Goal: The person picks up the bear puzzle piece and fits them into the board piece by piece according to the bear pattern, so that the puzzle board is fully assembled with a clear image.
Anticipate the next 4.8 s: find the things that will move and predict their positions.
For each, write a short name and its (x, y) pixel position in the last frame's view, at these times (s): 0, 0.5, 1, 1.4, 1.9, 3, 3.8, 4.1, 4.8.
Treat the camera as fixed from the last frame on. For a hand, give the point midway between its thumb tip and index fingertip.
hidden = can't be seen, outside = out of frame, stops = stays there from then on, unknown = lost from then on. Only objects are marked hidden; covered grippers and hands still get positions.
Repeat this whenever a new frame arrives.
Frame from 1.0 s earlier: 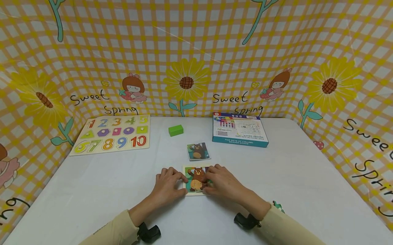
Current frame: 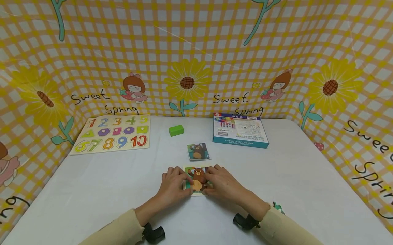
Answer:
right hand: (214, 186) (214, 187) (214, 187) (214, 187) (214, 188) (260, 191) (286, 207) stops

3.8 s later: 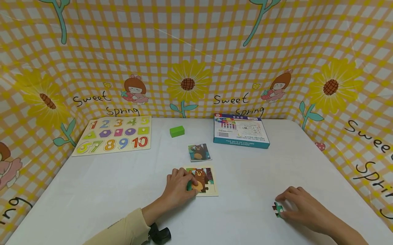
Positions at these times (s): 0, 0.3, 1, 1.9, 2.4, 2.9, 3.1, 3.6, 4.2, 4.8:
teal and brown puzzle piece: (278, 209) (279, 210) (278, 209) (236, 188) (220, 185) (212, 185) stops
left hand: (207, 187) (207, 188) (207, 187) (207, 187) (207, 187) (207, 187) (207, 187) (207, 187) (209, 187) (215, 187)
right hand: (287, 207) (289, 210) (287, 209) (249, 188) (233, 187) (225, 187) stops

